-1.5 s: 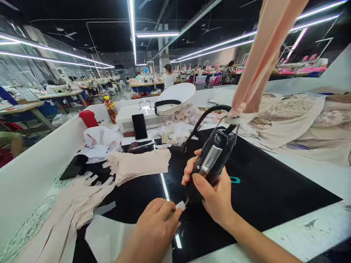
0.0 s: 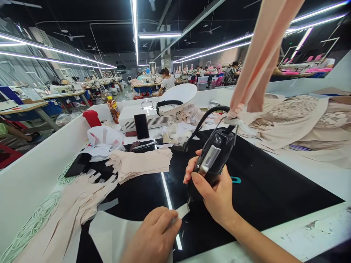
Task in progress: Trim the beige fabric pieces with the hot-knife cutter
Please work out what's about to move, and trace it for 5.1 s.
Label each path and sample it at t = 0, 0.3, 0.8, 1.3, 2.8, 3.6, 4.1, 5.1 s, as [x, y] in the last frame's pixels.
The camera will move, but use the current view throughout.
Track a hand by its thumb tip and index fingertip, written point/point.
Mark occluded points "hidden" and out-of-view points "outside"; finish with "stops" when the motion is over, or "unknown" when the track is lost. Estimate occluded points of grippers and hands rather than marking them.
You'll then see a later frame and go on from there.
black hot-knife cutter: [211, 162] [211, 162] [212, 160] [207, 163] [218, 166] [224, 176] [229, 183] [227, 183]
beige fabric piece: [133, 241] [134, 242] [134, 242] [136, 243] [134, 241] [138, 230] [138, 228] [140, 225]
left hand: [174, 228]/[182, 222] [173, 227]/[183, 223] [170, 226]/[184, 222] [174, 229]/[188, 223] [170, 227]/[183, 224] [161, 224]/[171, 213] [164, 225]/[169, 224] [184, 255]/[180, 219]
right hand: [189, 170]/[196, 164] [189, 170]/[197, 161] [190, 167]/[199, 156] [184, 173]/[192, 161] [196, 178]/[200, 160] [196, 183]/[206, 168] [197, 191]/[209, 173] [194, 190]/[207, 180]

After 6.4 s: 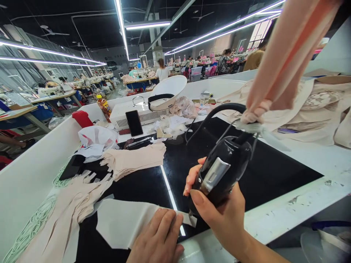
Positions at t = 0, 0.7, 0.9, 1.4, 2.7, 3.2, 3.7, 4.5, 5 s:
black hot-knife cutter: [220, 172] [221, 174] [221, 174] [211, 167] [205, 173] [207, 173] [206, 174] [197, 172] [193, 172]
beige fabric piece: [141, 225] [143, 225] [143, 226] [148, 230] [147, 229] [145, 221] [146, 221] [148, 225] [148, 228]
left hand: [181, 243]/[180, 216] [185, 248]/[181, 217] [187, 248]/[182, 216] [192, 255]/[187, 222] [167, 236]/[169, 216] [168, 229]/[173, 214] [179, 248]/[175, 219] outside/[179, 224] outside/[181, 226]
right hand: [186, 185]/[199, 175] [187, 187]/[200, 172] [188, 186]/[201, 172] [182, 182]/[191, 167] [174, 187]/[186, 172] [176, 190]/[187, 168] [176, 188]/[187, 168] [172, 187]/[182, 166] [168, 186]/[178, 167]

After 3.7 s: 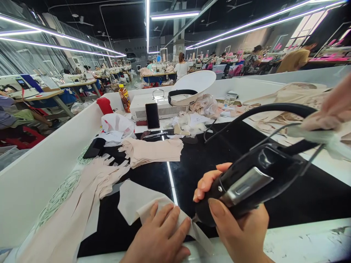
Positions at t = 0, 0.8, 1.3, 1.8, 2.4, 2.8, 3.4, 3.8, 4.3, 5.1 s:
black hot-knife cutter: [247, 184] [238, 180] [234, 180] [231, 176] [227, 171] [247, 181] [244, 185] [243, 186] [243, 185] [242, 179]
beige fabric piece: [158, 214] [160, 219] [160, 221] [159, 221] [161, 222] [150, 211] [151, 210] [149, 211] [150, 211] [153, 217]
left hand: [192, 250]/[188, 219] outside/[192, 225] outside/[194, 229] outside/[195, 230] [184, 247]/[187, 228] [149, 217]/[166, 208] [165, 205]/[168, 197] [163, 210]/[168, 204] [180, 232]/[189, 223] [183, 242]/[191, 231]
right hand: [205, 192]/[220, 172] [206, 191]/[215, 169] [202, 189]/[211, 170] [198, 185]/[209, 166] [196, 179]/[207, 161] [211, 192]/[216, 168] [208, 201]/[212, 174] [210, 199]/[213, 173] [207, 198]/[213, 173] [208, 193]/[215, 169]

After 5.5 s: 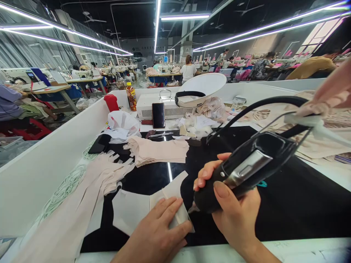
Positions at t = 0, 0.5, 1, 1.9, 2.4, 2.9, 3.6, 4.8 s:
beige fabric piece: [154, 209] [154, 210] [157, 230] [155, 232] [157, 235] [163, 243] [176, 236] [180, 235]
left hand: [184, 238]/[189, 225] [182, 237]/[190, 224] [181, 239]/[187, 231] [184, 230]/[188, 222] [186, 236]/[191, 224] [192, 251]/[193, 232] [175, 212]/[185, 210] [182, 242]/[188, 218]
right hand: [211, 179]/[220, 161] [206, 177]/[216, 160] [214, 186]/[219, 165] [214, 181]/[220, 161] [209, 180]/[219, 162] [209, 181]/[217, 163] [214, 184]/[216, 168] [216, 183]/[220, 176]

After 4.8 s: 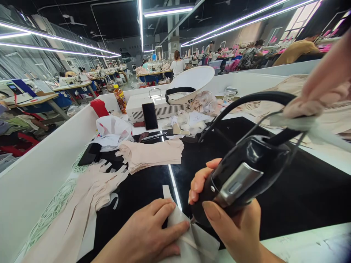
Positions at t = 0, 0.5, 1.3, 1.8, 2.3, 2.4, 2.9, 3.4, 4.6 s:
black hot-knife cutter: [240, 180] [236, 176] [226, 173] [217, 168] [209, 165] [208, 165] [213, 168] [212, 168] [199, 157]
left hand: [184, 252]/[187, 225] [186, 254]/[189, 222] [189, 257]/[192, 227] [185, 254]/[190, 226] [176, 236]/[179, 217] [171, 222]/[177, 212] [168, 218]/[178, 212] [167, 223]/[177, 216] [166, 224]/[175, 216]
right hand: [207, 194]/[212, 184] [202, 191]/[209, 173] [191, 181]/[202, 164] [185, 182]/[195, 163] [177, 179]/[189, 165] [177, 179]/[190, 164] [179, 180]/[190, 167] [180, 179]/[191, 163] [171, 166]/[183, 153]

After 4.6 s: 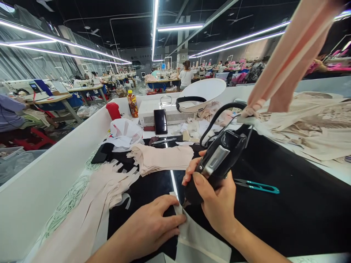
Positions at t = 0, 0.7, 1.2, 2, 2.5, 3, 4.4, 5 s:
black hot-knife cutter: [216, 163] [219, 155] [244, 138] [244, 138] [244, 138] [244, 138] [244, 138] hidden
beige fabric piece: [191, 245] [188, 245] [183, 242] [213, 240] [184, 227] [183, 221] [163, 160] [162, 159]
left hand: [177, 229]/[186, 221] [172, 202]/[179, 198] [170, 195]/[170, 204] [144, 207]/[155, 214] [154, 225]/[161, 213] [143, 201]/[150, 195] [148, 149]/[151, 145] [115, 165]/[120, 165]
right hand: [189, 169]/[201, 158] [199, 165]/[209, 155] [235, 185]/[243, 177] [197, 218]/[206, 218] [194, 201]/[190, 203] [193, 197]/[192, 202] [179, 149]/[171, 148] [186, 162]/[173, 160]

